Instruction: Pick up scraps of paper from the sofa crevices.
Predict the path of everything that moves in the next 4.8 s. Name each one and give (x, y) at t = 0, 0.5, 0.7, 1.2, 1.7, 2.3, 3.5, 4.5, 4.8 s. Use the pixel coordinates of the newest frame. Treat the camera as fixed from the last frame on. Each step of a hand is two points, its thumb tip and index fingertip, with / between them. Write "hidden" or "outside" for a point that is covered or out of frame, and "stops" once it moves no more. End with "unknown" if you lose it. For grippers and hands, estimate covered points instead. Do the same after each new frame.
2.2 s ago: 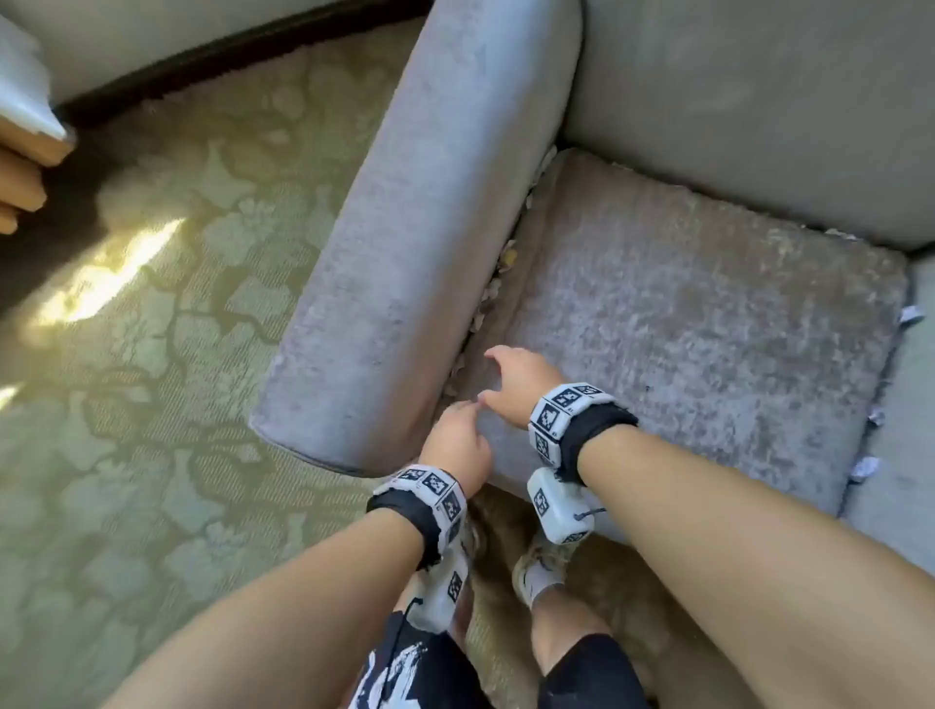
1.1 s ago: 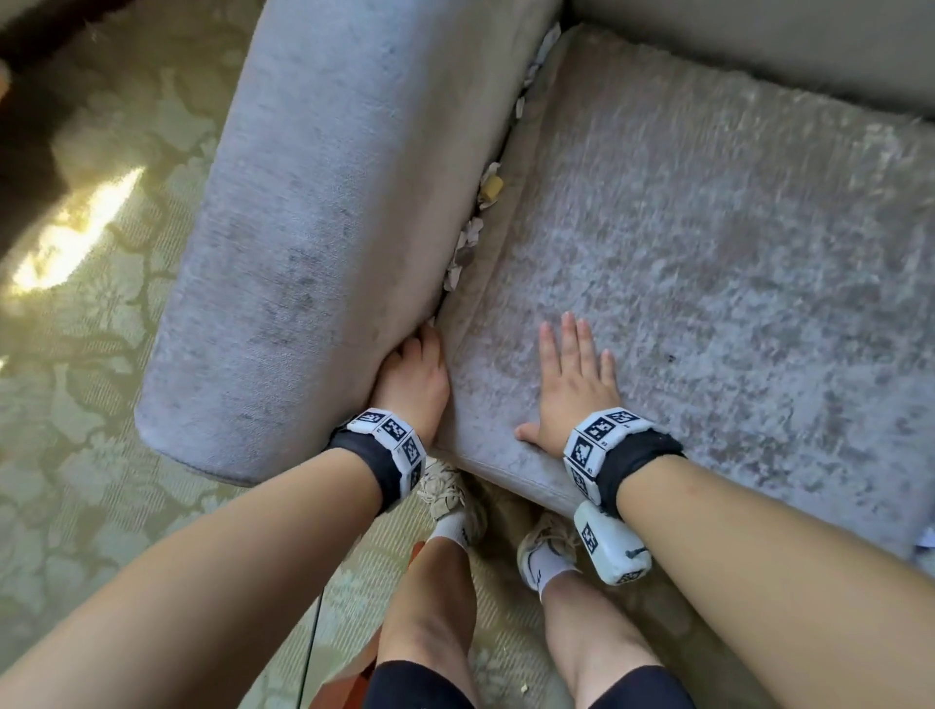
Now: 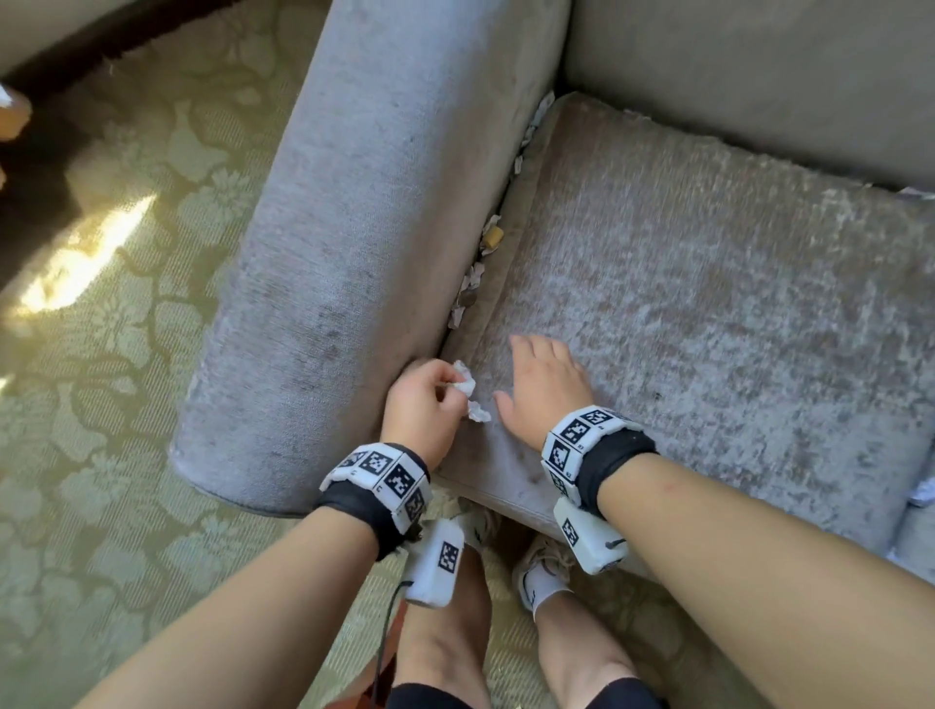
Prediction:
wad of crumpled white paper: (467, 390) (429, 371) (430, 368) (422, 358) (438, 348) (477, 338) (456, 278) (465, 272) (513, 202)
crumpled white paper scrap: (470, 282) (470, 282) (472, 287) (477, 309) (482, 333) (493, 344) hidden hidden hidden
yellow paper scrap: (492, 235) (492, 235) (492, 235) (492, 235) (492, 235) (492, 235) (492, 235) (497, 238) (517, 301)
left hand: (454, 389)/(464, 384) (458, 367)/(464, 371) (471, 375)/(470, 359) (471, 364)/(464, 366) (451, 346)/(469, 345) (476, 319)/(493, 332) (488, 324)/(491, 317) (466, 294)/(489, 308) (495, 230)/(531, 264)
right hand: (494, 387)/(511, 330) (478, 334)/(472, 302) (466, 319)/(477, 284) (462, 307)/(470, 280) (471, 342)/(477, 329) (496, 354)/(506, 347) (533, 229)/(519, 229) (486, 253)/(509, 253) (502, 313)/(507, 301)

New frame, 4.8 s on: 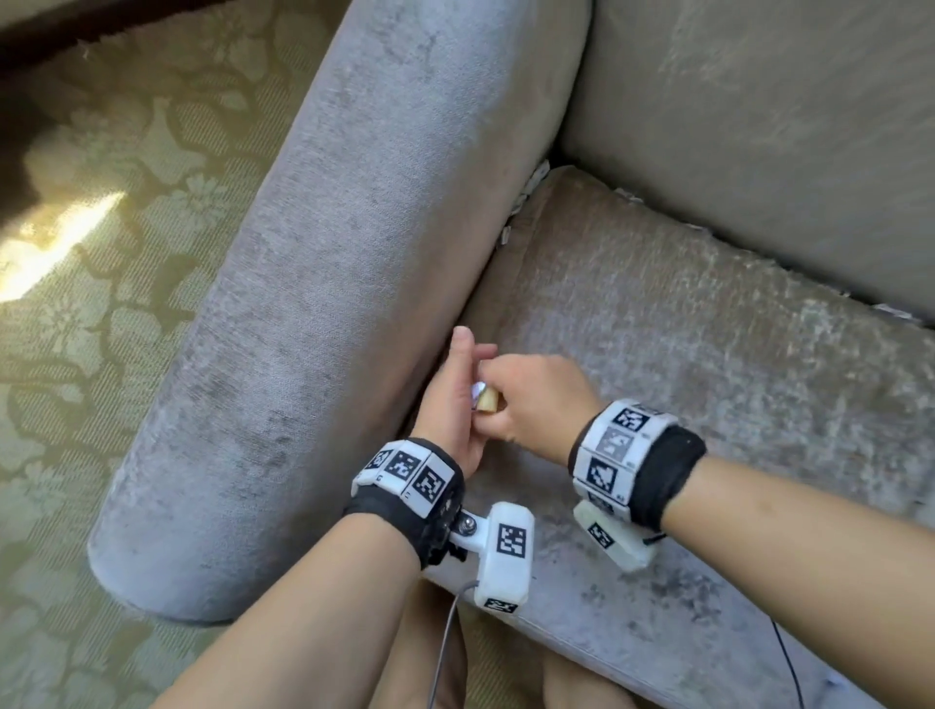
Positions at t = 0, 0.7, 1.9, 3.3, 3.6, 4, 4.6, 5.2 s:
wad of crumpled white paper: (478, 392) (503, 367) (507, 317) (559, 317) (561, 310) (549, 290) (529, 279) (551, 298)
yellow paper scrap: (488, 399) (504, 356) (517, 325) (554, 321) (561, 310) (552, 302) (533, 293) (549, 310)
white paper scrap: (533, 181) (533, 181) hidden (567, 299) hidden hidden hidden hidden
small white paper scrap: (628, 196) (628, 196) (628, 196) (628, 196) (628, 196) (628, 196) (611, 232) (589, 281)
left hand: (471, 324)/(506, 356) (516, 324)/(511, 326) (528, 297)/(525, 288) (577, 282)/(583, 281) (579, 287)/(582, 281) (569, 273)/(574, 250) (551, 268)/(567, 253) (570, 270)/(573, 268)
right hand: (471, 411)/(478, 393) (520, 285)/(545, 246) (535, 195)/(536, 203) (571, 295)/(585, 300) (591, 274)/(583, 289) (658, 194)/(654, 194) (633, 188)/(640, 201) (590, 282)/(596, 283)

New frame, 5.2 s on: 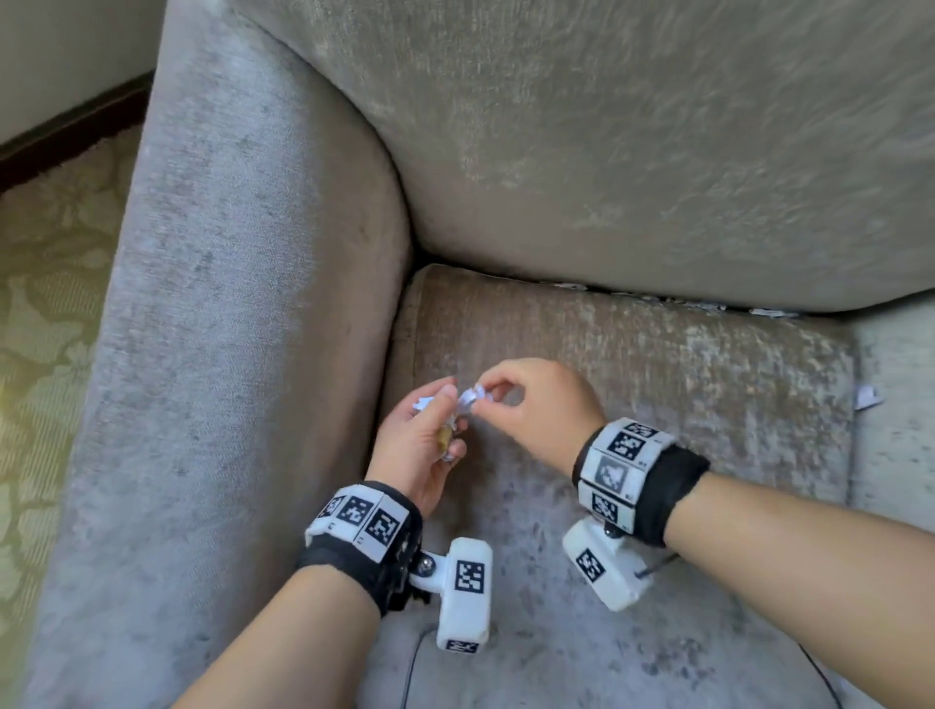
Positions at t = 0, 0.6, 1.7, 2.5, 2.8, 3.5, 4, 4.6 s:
wad of crumpled white paper: (443, 421) (513, 399) (464, 326) (605, 373) (631, 379) (584, 359) (572, 365) (609, 373)
small white paper scrap: (570, 287) (570, 287) hidden (627, 384) hidden hidden hidden hidden
white paper scrap: (701, 306) (701, 306) (701, 306) (701, 306) (701, 306) hidden hidden (662, 372)
left hand: (452, 389)/(456, 382) (546, 394)/(544, 396) (484, 337)/(495, 330) (644, 354)/(642, 348) (651, 372)/(655, 364) (600, 355)/(607, 347) (589, 360)/(594, 351) (634, 357)/(632, 359)
right hand: (472, 400)/(480, 396) (578, 379)/(575, 370) (553, 283)/(562, 298) (619, 379)/(611, 385) (722, 327)/(707, 325) (616, 284)/(680, 289) (655, 291)/(674, 298) (643, 375)/(653, 394)

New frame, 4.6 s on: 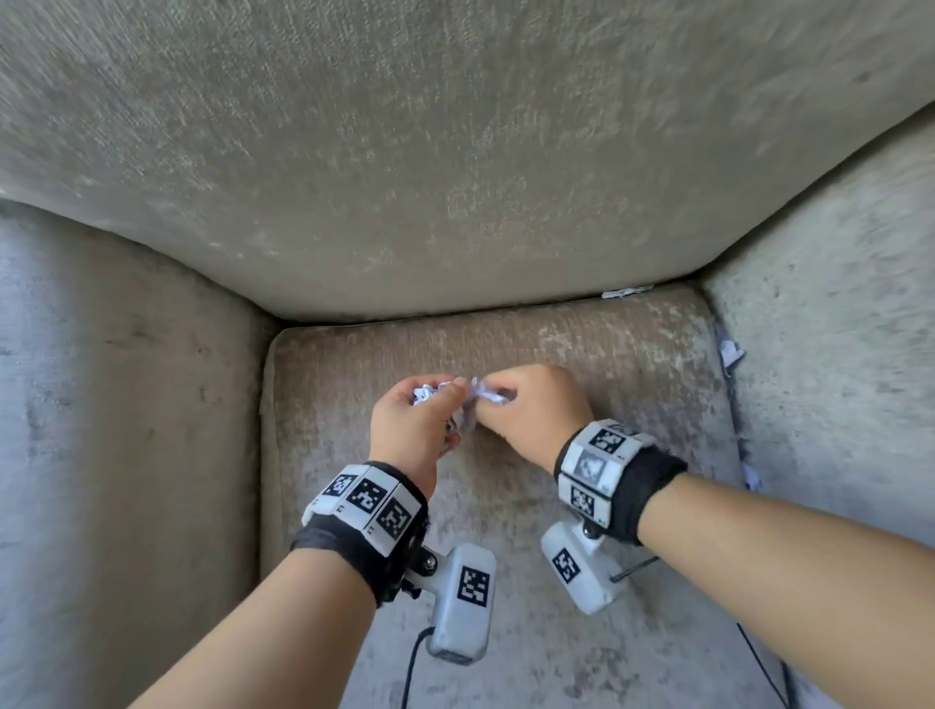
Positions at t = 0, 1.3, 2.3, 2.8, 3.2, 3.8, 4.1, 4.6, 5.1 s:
wad of crumpled white paper: (440, 405) (475, 421) (546, 383) (593, 414) (637, 457) (648, 461) (639, 466) (604, 429) (592, 420)
left hand: (463, 383)/(459, 385) (507, 401)/(489, 404) (572, 373)/(553, 370) (644, 390)/(619, 400) (660, 448)/(655, 436) (672, 464)/(676, 434) (663, 463)/(666, 437) (623, 421)/(626, 409) (608, 417)/(614, 402)
right hand: (476, 398)/(496, 413) (608, 337)/(640, 324) (609, 305)/(599, 321) (624, 420)/(614, 445) (733, 456)/(704, 461) (685, 440)/(690, 427) (686, 443)/(665, 435) (702, 360)/(727, 310) (708, 348)/(713, 358)

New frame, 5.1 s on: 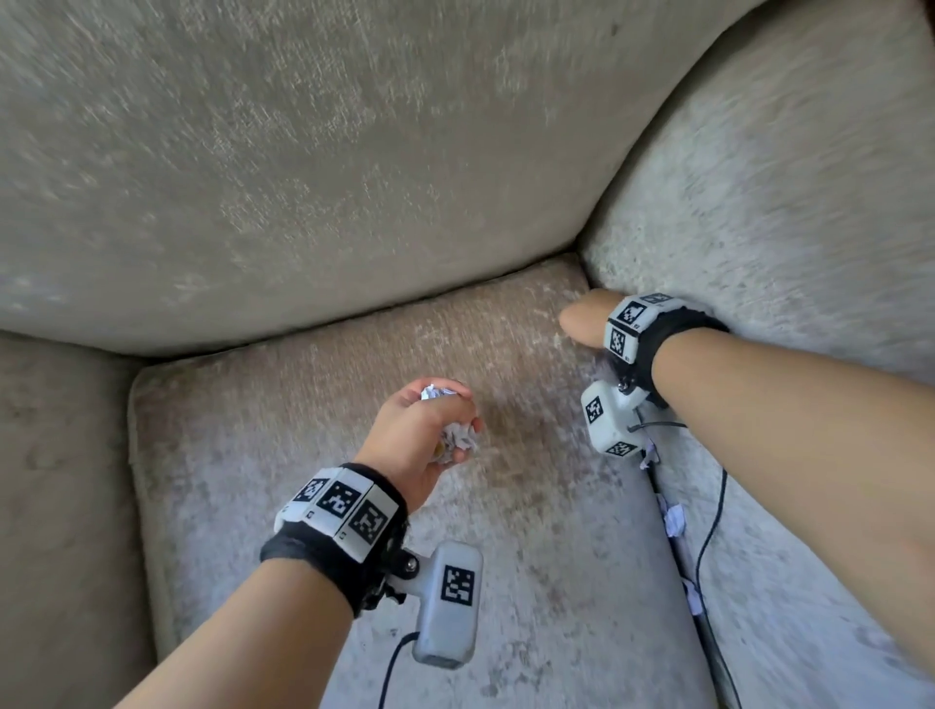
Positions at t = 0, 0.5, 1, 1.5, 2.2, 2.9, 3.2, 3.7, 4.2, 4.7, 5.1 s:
wad of crumpled white paper: (450, 421) (482, 428) (540, 471) (544, 480) (550, 515) (601, 609) (594, 598) (561, 566) (589, 578) (576, 617) (594, 633)
crumpled white paper scrap: (673, 520) (673, 520) (673, 520) (673, 520) (673, 520) (673, 520) (698, 567) (738, 645) outside outside hidden
left hand: (469, 414)/(468, 399) (501, 423)/(501, 409) (565, 484)/(568, 472) (563, 484)/(570, 472) (573, 515)/(579, 497) (626, 608)/(631, 595) (617, 596)/(621, 581) (583, 570)/(589, 559) (613, 577)/(617, 563) (600, 616)/(608, 607) (618, 636)/(627, 625)
right hand: (585, 322)/(587, 332) (602, 409)/(616, 417) (625, 448)/(630, 382) (637, 434)/(634, 423) (638, 486)/(642, 481) (713, 599)/(719, 644) (691, 572)/(687, 499) (684, 536)/(669, 540) (683, 602)/(709, 635) (637, 632)/(639, 628) (712, 634)/(694, 554)

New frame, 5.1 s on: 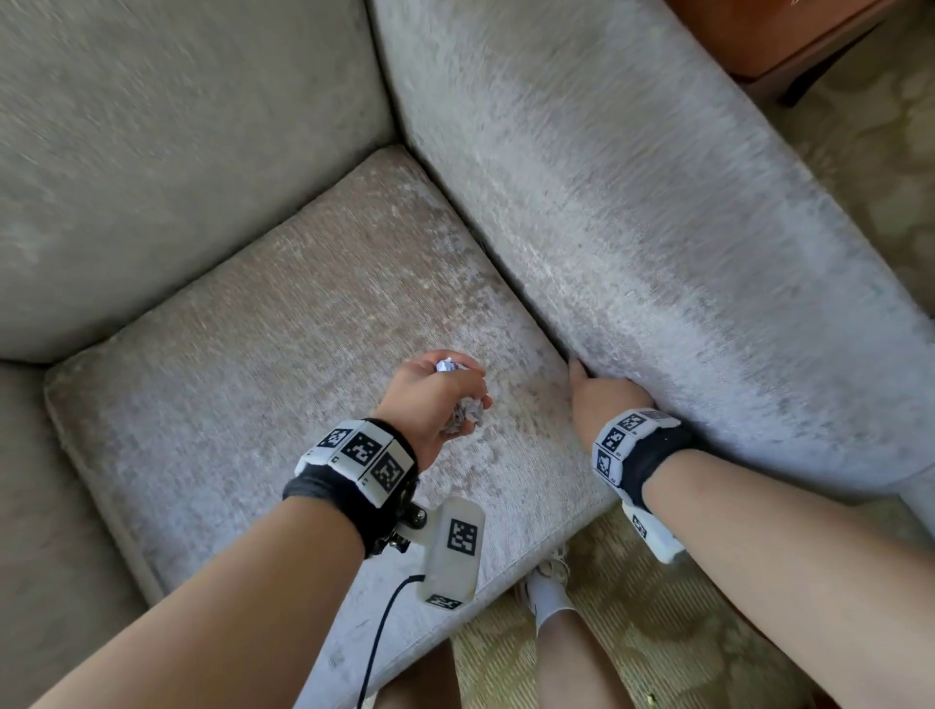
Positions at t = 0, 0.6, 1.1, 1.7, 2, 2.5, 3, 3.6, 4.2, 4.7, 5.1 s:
wad of crumpled white paper: (460, 395) (466, 383) (504, 381) (850, 468) outside outside outside outside outside outside outside
left hand: (482, 392)/(481, 376) (487, 383)/(485, 367) (537, 357)/(528, 346) (889, 464)/(909, 452) outside outside outside outside outside outside outside
right hand: (603, 399)/(575, 347) (570, 382)/(576, 402) (567, 362)/(540, 394) (894, 476)/(863, 425) outside outside outside outside outside outside outside

